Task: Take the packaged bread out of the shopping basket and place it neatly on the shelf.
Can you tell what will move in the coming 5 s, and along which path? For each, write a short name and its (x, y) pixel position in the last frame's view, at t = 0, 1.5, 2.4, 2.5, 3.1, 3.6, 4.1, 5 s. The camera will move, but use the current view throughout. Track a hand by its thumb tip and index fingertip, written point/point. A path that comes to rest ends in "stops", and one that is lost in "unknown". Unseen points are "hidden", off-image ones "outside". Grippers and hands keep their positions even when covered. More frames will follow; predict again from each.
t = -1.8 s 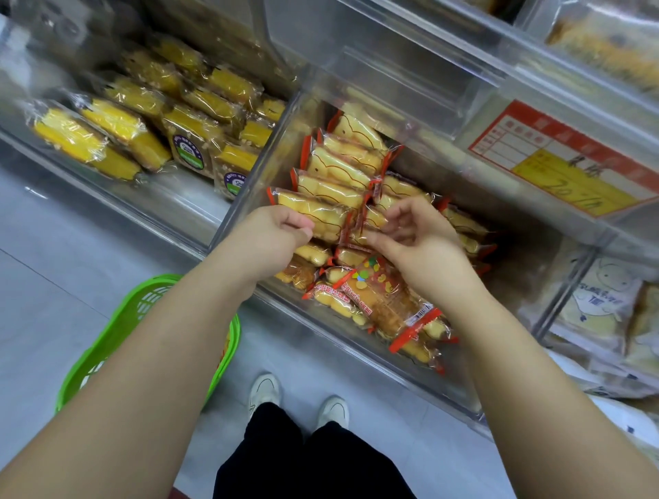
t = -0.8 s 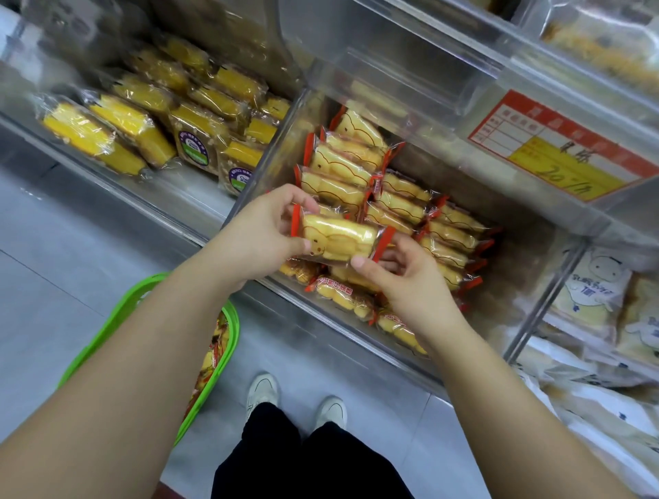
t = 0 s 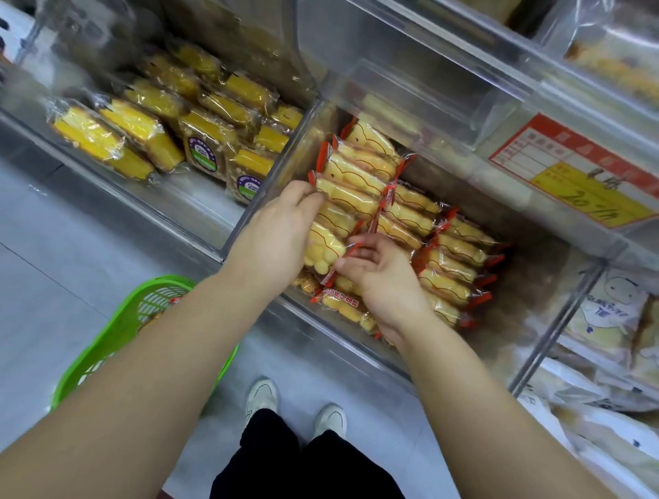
bear bread packets with red edges: hidden hidden hidden hidden (186, 363) (150, 359) (163, 326) (32, 361)
bear bread packet with red edges: hidden hidden hidden hidden (193, 344) (180, 355) (188, 332) (86, 299)
left hand: (302, 233)/(321, 185) (288, 239)/(333, 181) (70, 396)/(57, 385) (86, 422)/(85, 410) (178, 367)/(169, 357) (146, 354)/(142, 359) (153, 328)/(159, 323) (33, 342)/(5, 322)
right hand: (333, 262)/(344, 240) (377, 200)/(388, 204) (55, 377)/(49, 372) (103, 384)/(103, 377) (199, 350)/(190, 333) (186, 363)/(187, 356) (184, 344)/(190, 327) (66, 328)/(95, 296)

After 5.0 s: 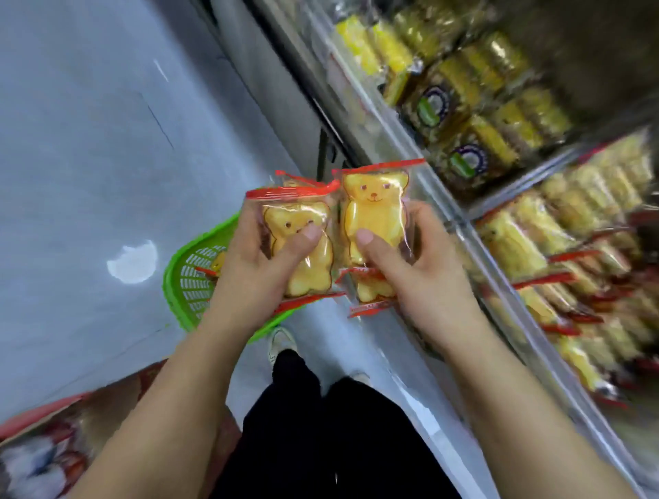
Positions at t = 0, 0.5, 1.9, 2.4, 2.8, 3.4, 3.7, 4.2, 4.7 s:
bear bread packets with red edges: (299, 245) (624, 305) (568, 224) (553, 223) (554, 225) (552, 214) (574, 217) stops
bear bread packet with red edges: (375, 214) outside (591, 286) (628, 303) (655, 301) (622, 278) (558, 241) (556, 254) (537, 244)
bear bread packet with red edges: hidden hidden hidden (658, 328) (658, 328) (658, 328) (658, 328) (582, 324) (545, 323)
left hand: (318, 231)/(304, 205) outside/(620, 260) (519, 272)/(551, 253) (499, 243)/(522, 228) (501, 233)/(529, 230) (528, 255)/(525, 252) (523, 234)/(531, 237) (563, 255)/(584, 238) (525, 230)/(559, 215)
right hand: (358, 233)/(373, 213) outside (569, 298)/(606, 280) (611, 312)/(631, 294) (639, 323)/outside (616, 302)/(647, 265) (546, 258)/(565, 219) (539, 311)/(553, 281) (540, 250)/(555, 250)

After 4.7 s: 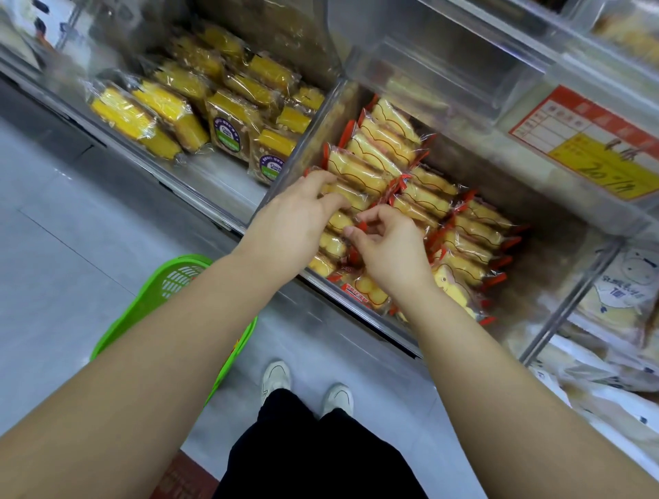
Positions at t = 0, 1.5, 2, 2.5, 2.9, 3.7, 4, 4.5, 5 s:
bear bread packet with red edges: (339, 220) (323, 201) (323, 201) (323, 201) (323, 201) hidden hidden hidden hidden
bear bread packet with red edges: (371, 285) (388, 277) (434, 227) (440, 229) (464, 169) (454, 164) stops
bear bread packet with red edges: (453, 288) (448, 278) (433, 255) (432, 253) (453, 192) (435, 187) stops
bear bread packet with red edges: hidden hidden hidden hidden hidden hidden hidden (142, 392) (166, 392)
bear bread packet with red edges: hidden hidden hidden hidden hidden hidden hidden (194, 329) (226, 317)
left hand: (317, 214)/(343, 189) (395, 259)/(406, 235) (419, 229)/(430, 202) (419, 248)/(427, 198) (430, 182)/(444, 126) (385, 182)/(401, 165) (191, 287)/(191, 270) (165, 391)/(167, 384) (202, 367)/(177, 353)
right hand: (341, 225)/(351, 220) (422, 296)/(454, 264) (417, 280)/(440, 208) (421, 273)/(464, 216) (448, 201)/(486, 178) (440, 228)/(468, 207) (207, 291)/(194, 277) (204, 354)/(207, 347) (231, 324)/(217, 307)

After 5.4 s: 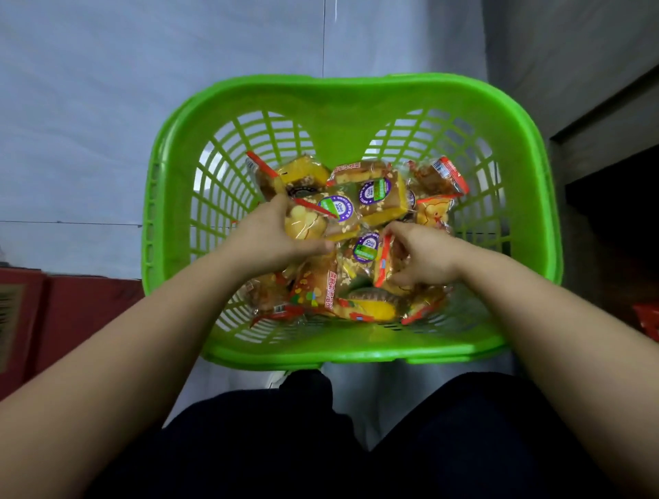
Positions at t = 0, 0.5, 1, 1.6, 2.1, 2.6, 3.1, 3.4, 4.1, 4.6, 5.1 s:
bear bread packet with red edges: (306, 221) (318, 266) (282, 220) (353, 148) hidden hidden hidden hidden hidden hidden hidden
bear bread packet with red edges: (314, 283) (316, 296) hidden hidden hidden hidden hidden hidden hidden hidden hidden
bear bread packet with red edges: (391, 259) (382, 284) (339, 306) (486, 233) hidden hidden hidden hidden hidden hidden hidden
left hand: (335, 243)/(297, 213) (339, 266)/(316, 248) (300, 211)/(281, 190) (392, 84)/(364, 93) unknown
right hand: (388, 282)/(382, 237) (351, 284)/(362, 264) (306, 301)/(309, 290) (461, 180)/(448, 186) unknown

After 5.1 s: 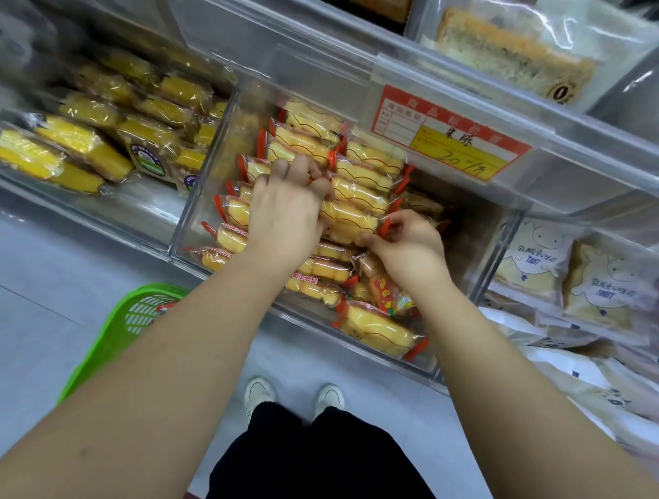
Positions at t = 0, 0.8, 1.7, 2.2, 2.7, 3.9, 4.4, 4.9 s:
bear bread packet with red edges: (379, 329) (379, 329) (379, 329) (379, 329) (354, 287) (332, 265) (285, 273) hidden
bear bread packet with red edges: (383, 283) (363, 246) (342, 229) (337, 247) (332, 238) (332, 238) (332, 238) hidden
left hand: (324, 218)/(326, 189) (349, 249)/(334, 216) (341, 248)/(331, 217) (323, 236)/(321, 215) (332, 238)/(341, 224) (297, 260)/(290, 245) (227, 265)/(232, 256) (96, 424)/(96, 417)
right hand: (361, 231)/(382, 217) (382, 210)/(367, 220) (360, 241)/(368, 214) (350, 259)/(372, 237) (354, 267)/(342, 266) (332, 279)/(363, 238) (282, 280)/(287, 272) (141, 378)/(143, 373)

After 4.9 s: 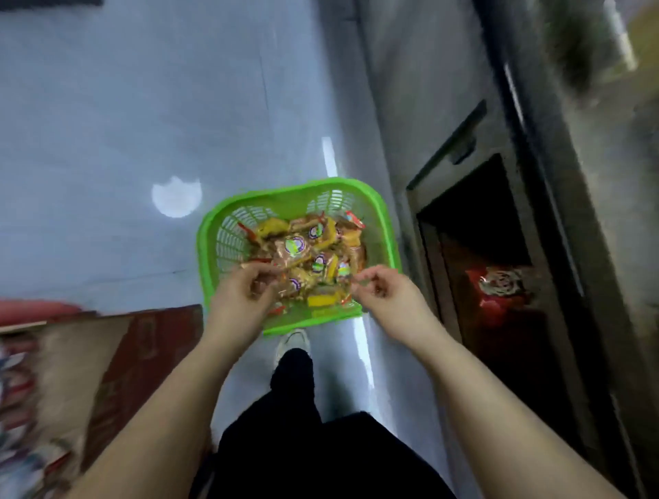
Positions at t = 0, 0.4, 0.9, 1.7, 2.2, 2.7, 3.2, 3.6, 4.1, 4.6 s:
bunch of red-edged bread packets: (250, 236) (250, 236) (251, 236) (290, 284) (295, 279) (284, 261) outside hidden hidden hidden
bunch of red-edged bread packets: hidden (278, 280) (272, 278) (331, 280) (349, 278) (328, 260) hidden hidden hidden hidden
left hand: (278, 282)/(286, 276) (269, 267)/(261, 256) (257, 228)/(253, 234) (293, 279)/(272, 270) (296, 285)/(280, 264) (288, 261)/(265, 249) outside/(585, 176) unknown
right hand: (349, 291)/(352, 287) (318, 268)/(319, 261) (263, 281)/(274, 258) (311, 273)/(316, 266) (349, 281)/(343, 280) (328, 260)/(330, 253) outside unknown

